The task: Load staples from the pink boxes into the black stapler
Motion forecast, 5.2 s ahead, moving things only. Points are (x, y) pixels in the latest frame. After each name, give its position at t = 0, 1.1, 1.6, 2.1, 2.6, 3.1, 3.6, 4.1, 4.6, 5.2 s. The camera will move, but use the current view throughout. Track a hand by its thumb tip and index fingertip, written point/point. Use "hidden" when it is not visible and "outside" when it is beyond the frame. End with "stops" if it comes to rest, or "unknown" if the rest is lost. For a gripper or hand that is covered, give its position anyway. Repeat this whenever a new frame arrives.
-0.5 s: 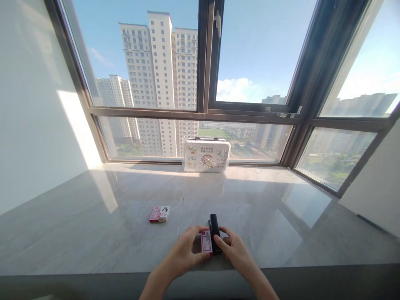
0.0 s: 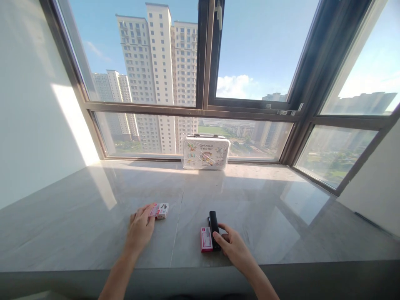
black stapler: (214, 230) (215, 229) (215, 232) (221, 229) (267, 223) stops
pink staple box: (154, 210) (207, 235) (207, 235) (212, 234) (261, 229) stops
small white patterned box: (162, 210) (162, 210) (178, 214) (210, 218) (253, 213) stops
left hand: (155, 214)/(158, 205) (211, 248)/(209, 220) (177, 208)/(174, 219) (212, 215)/(205, 235) (258, 225)/(253, 223) (203, 209)/(201, 210) (200, 228)/(200, 214) stops
right hand: (216, 233)/(215, 227) (218, 231)/(217, 227) (210, 256)/(215, 231) (218, 252)/(216, 236) (265, 243)/(261, 233) (283, 261)/(283, 256) (213, 228)/(215, 213) (213, 229)/(216, 214) unknown

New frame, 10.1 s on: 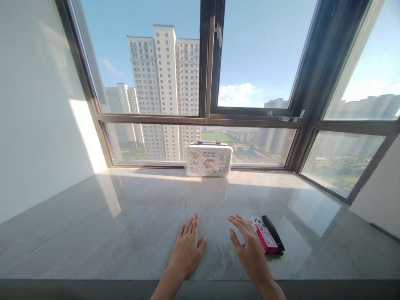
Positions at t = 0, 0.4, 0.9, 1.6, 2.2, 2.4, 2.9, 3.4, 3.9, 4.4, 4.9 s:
black stapler: (273, 234) (271, 232) (221, 228) (225, 235) (226, 234) (227, 235) (226, 240) (231, 238) (208, 229) (224, 233) (223, 233)
pink staple box: hidden hidden (213, 243) (197, 239) (197, 234) (197, 234) (197, 234) (206, 241) (208, 249) (208, 249) (204, 252)
pink staple box: hidden hidden (212, 240) (197, 234) (181, 223) (181, 218) stops
pink staple box: (268, 240) (268, 240) (212, 230) (198, 228) (173, 222) (168, 243) (172, 232) stops
small white patterned box: (257, 223) (257, 223) (212, 216) (202, 217) stops
left hand: (204, 236)/(200, 215) (205, 236)/(201, 218) (201, 229)/(201, 220) (201, 234)/(198, 230) (177, 226)/(172, 227) (171, 245)/(166, 245) (197, 239)/(196, 225) (202, 248)/(206, 235) (206, 257)/(210, 241) (206, 260)/(207, 244) (205, 262)/(202, 248)
right hand: (234, 230)/(230, 218) (273, 227)/(269, 224) (220, 224)/(218, 223) (227, 230)/(225, 226) (228, 232)/(226, 227) (228, 232)/(226, 228) (229, 236)/(225, 235) (232, 232)/(227, 220) (205, 223)/(207, 222) (247, 231)/(245, 239) (213, 243)/(215, 255)

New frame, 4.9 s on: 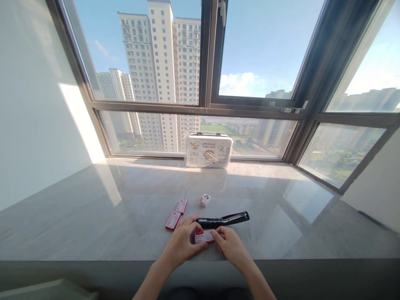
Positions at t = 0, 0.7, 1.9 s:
pink staple box: (204, 238) (205, 235) (212, 234)
left hand: (205, 246)/(202, 234) (204, 243)/(202, 232) (204, 232)/(204, 239)
right hand: (213, 230)/(214, 240) (208, 223)/(207, 223) (221, 230)/(230, 244)

